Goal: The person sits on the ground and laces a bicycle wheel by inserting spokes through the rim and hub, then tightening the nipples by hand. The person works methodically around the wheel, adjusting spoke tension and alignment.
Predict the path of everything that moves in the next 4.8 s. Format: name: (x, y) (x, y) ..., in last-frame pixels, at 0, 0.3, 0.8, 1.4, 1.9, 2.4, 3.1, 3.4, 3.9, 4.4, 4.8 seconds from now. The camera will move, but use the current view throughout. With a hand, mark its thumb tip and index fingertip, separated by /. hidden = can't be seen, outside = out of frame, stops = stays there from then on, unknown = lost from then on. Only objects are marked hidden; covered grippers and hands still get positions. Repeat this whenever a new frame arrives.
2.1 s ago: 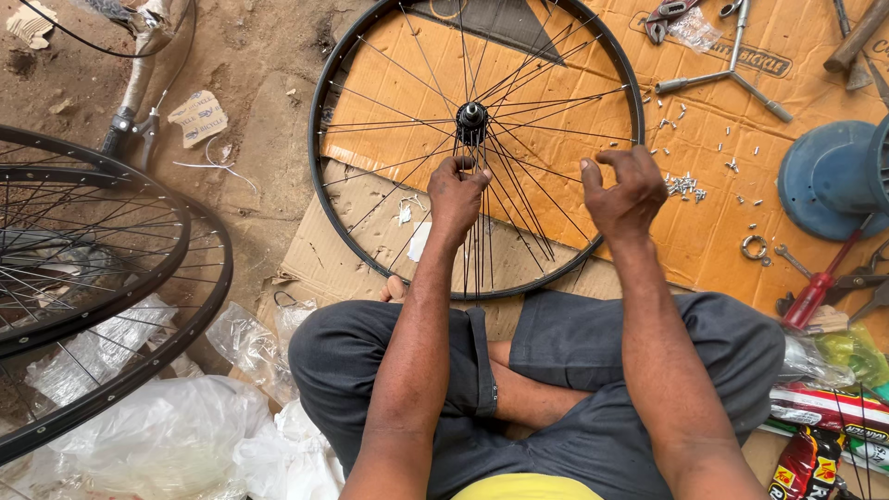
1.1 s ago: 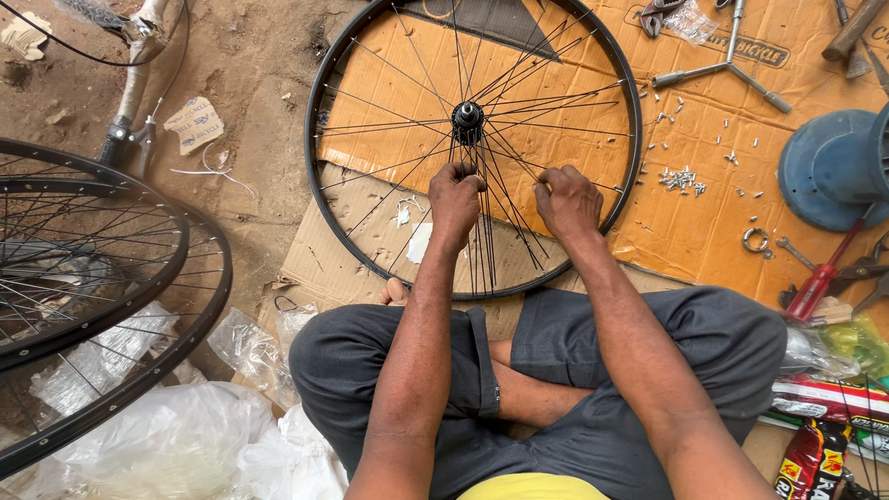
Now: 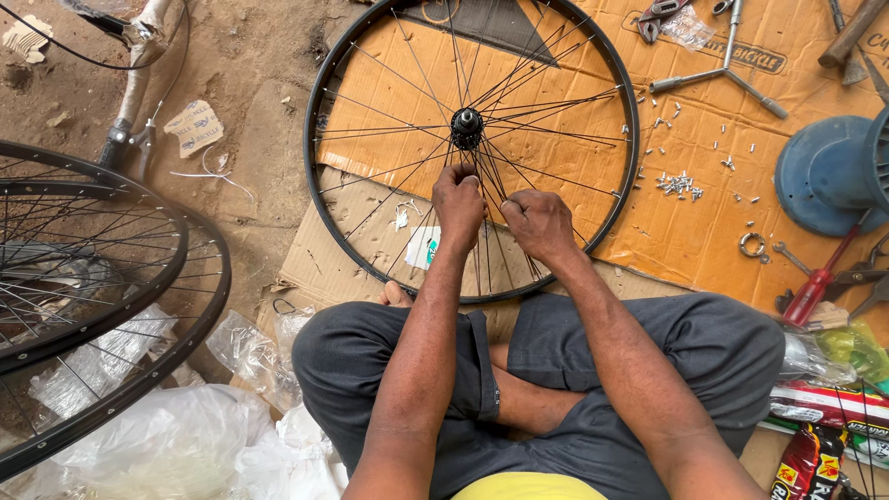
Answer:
black bicycle wheel with loose spokes: (468, 133) (468, 134) (475, 133) (475, 133) (471, 134) (472, 140) (478, 137) (482, 149) (456, 155) (449, 136) (457, 140)
left hand: (473, 178)/(475, 170) (483, 177)/(481, 174) (488, 178)/(476, 183) (489, 175)/(486, 183) (493, 177)/(478, 168) (450, 182)/(425, 172) (493, 279)/(477, 277) (496, 276)/(479, 278) (522, 278)/(506, 293) (524, 253)/(513, 267) (533, 249)/(520, 252)
right hand: (509, 205)/(514, 215) (572, 173)/(581, 158) (507, 202)/(517, 207) (507, 205)/(521, 213) (526, 192)/(525, 219) (517, 206)/(516, 219) (522, 267)/(532, 256) (537, 265)/(543, 252) (540, 234)/(543, 228) (598, 201)/(593, 201) (569, 284)/(568, 276)

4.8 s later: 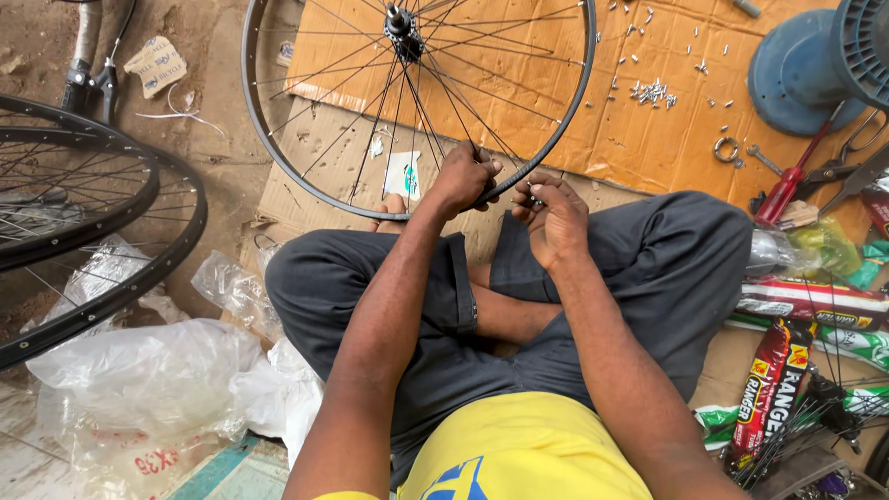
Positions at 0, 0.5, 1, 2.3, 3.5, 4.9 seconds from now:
left hand: (498, 160)/(486, 165) (499, 150)/(489, 156) (503, 153)/(491, 162) (507, 175)/(495, 179) (505, 170)/(501, 176) (513, 173)/(500, 179)
right hand: (535, 189)/(533, 182) (514, 195)/(512, 189) (502, 192)/(508, 188) (503, 196)/(509, 193) (508, 191)/(514, 190) (510, 192)/(512, 189)

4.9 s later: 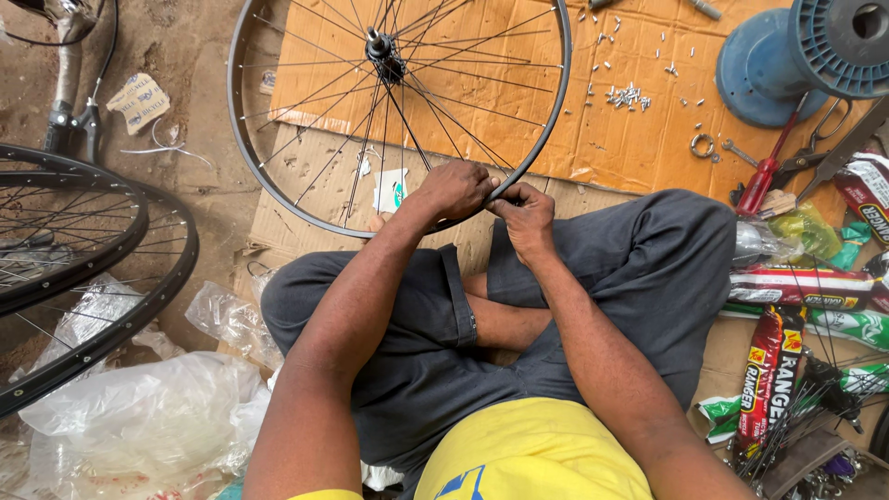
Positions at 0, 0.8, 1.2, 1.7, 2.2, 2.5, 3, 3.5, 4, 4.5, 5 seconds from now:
black bicycle wheel with loose spokes: (392, 67) (385, 73) (390, 72) (390, 68) (386, 82) (368, 81) stops
left hand: (491, 182)/(478, 189) (488, 184)/(477, 189) (488, 180)/(469, 190) (468, 160)/(469, 165) (479, 200)/(460, 212) (449, 192)/(442, 188) (472, 173)/(468, 174) (475, 177)/(472, 186) (477, 171)/(474, 180) stops
right hand: (489, 201)/(491, 198) (489, 198)/(490, 196) (490, 201)/(490, 198) (505, 198)/(506, 193) (518, 192)/(516, 186) (511, 190)/(509, 188) (495, 201)/(493, 195) (481, 197)/(485, 194) (479, 198)/(482, 197) (478, 194)/(486, 195) (481, 194)/(487, 191)

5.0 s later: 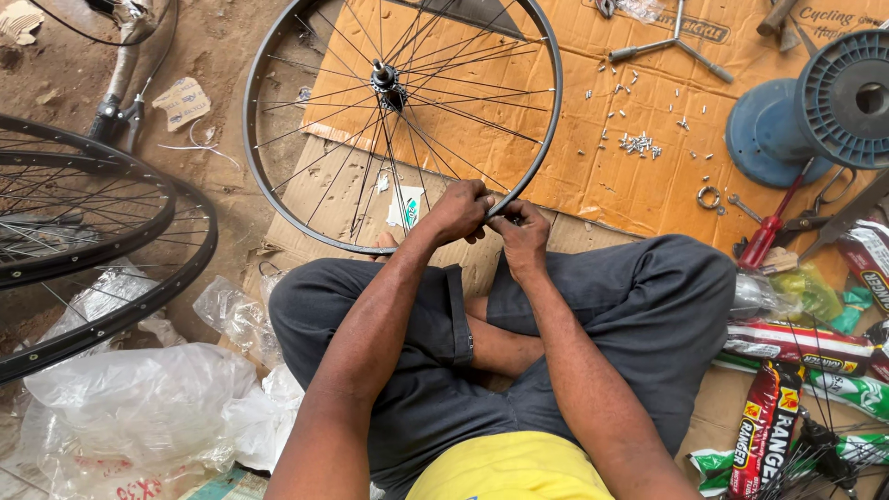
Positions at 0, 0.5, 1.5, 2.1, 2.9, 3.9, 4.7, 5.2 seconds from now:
left hand: (491, 196)/(488, 204) (495, 193)/(491, 206) (497, 191)/(494, 202) (501, 190)/(485, 204) (504, 196)/(492, 204) (495, 198)/(484, 205) (442, 232)/(438, 238) (451, 230)/(437, 239)
right hand: (491, 218)/(497, 216) (497, 213)/(497, 211) (498, 213)/(496, 210) (499, 212)/(498, 210) (500, 212)/(500, 209) (497, 218)/(498, 215) (560, 206)/(558, 195) (569, 193)/(565, 185)

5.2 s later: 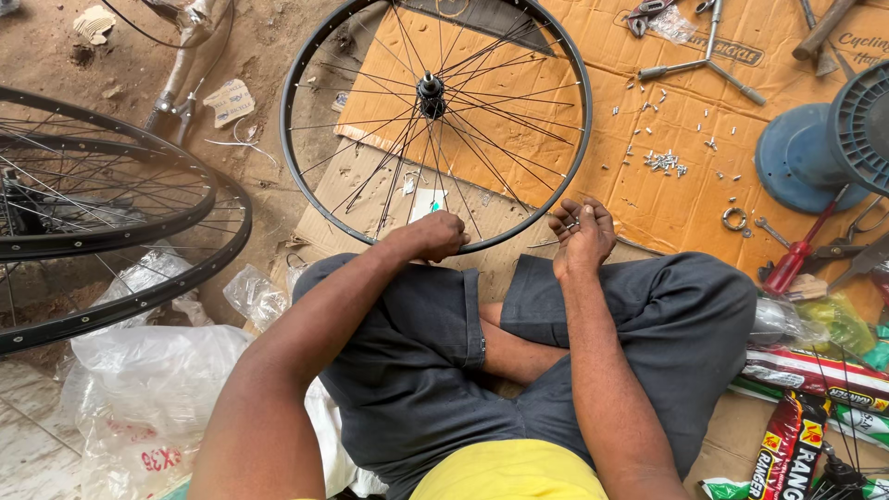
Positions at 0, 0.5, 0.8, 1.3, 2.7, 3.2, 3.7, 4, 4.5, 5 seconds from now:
left hand: (469, 236)/(455, 244) (460, 143)/(436, 137) (469, 135)/(466, 131) (448, 123)/(454, 124) (469, 131)/(473, 133) (468, 141)/(464, 153) (466, 133)/(461, 140) (471, 133)/(455, 127) (459, 147)/(459, 138) (492, 169)/(492, 161)
right hand: (588, 206)/(585, 198) (509, 163)/(514, 158) (474, 117)/(470, 78) (452, 118)/(457, 81) (488, 152)/(506, 154) (497, 168)/(516, 170) (528, 148)/(540, 137) (606, 168)/(596, 155) (548, 243)/(548, 239) (525, 240)/(523, 240)

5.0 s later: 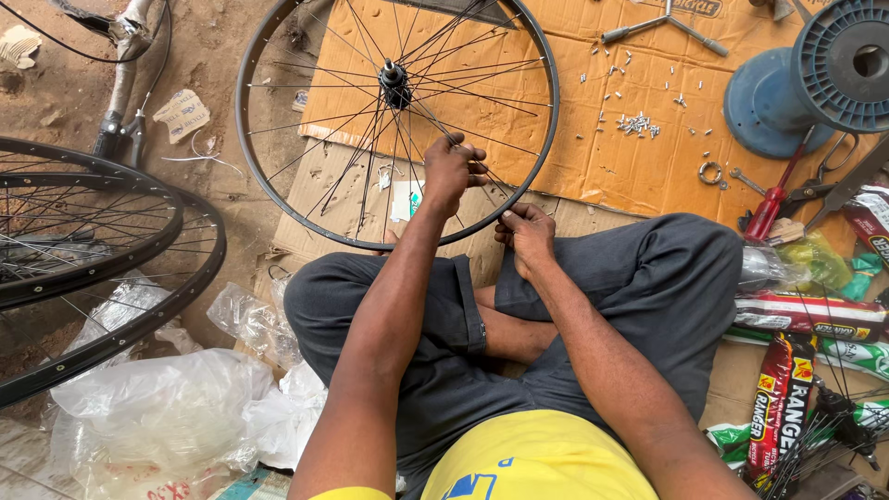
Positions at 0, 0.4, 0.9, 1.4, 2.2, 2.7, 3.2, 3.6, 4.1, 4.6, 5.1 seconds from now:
black bicycle wheel with loose spokes: (397, 94) (404, 88) (407, 93) (409, 84) (408, 82) (411, 82) (413, 81) (407, 87) stops
left hand: (465, 146)/(464, 138) (474, 188)/(468, 185) (495, 185)/(484, 182) (501, 169)/(489, 172) (498, 162)/(489, 169) (497, 162)/(489, 170) (503, 169)/(494, 178) (504, 176)/(494, 180) (518, 180)/(510, 189) (515, 175)/(504, 185) (515, 175)/(499, 187)
right hand: (505, 214)/(504, 214) (501, 218)/(499, 214) (503, 210)/(506, 206) (500, 203)/(506, 203) (502, 197)/(514, 193) (506, 198)/(513, 190) (506, 196)/(515, 191) (509, 199)/(515, 190) (515, 195)/(519, 189) stops

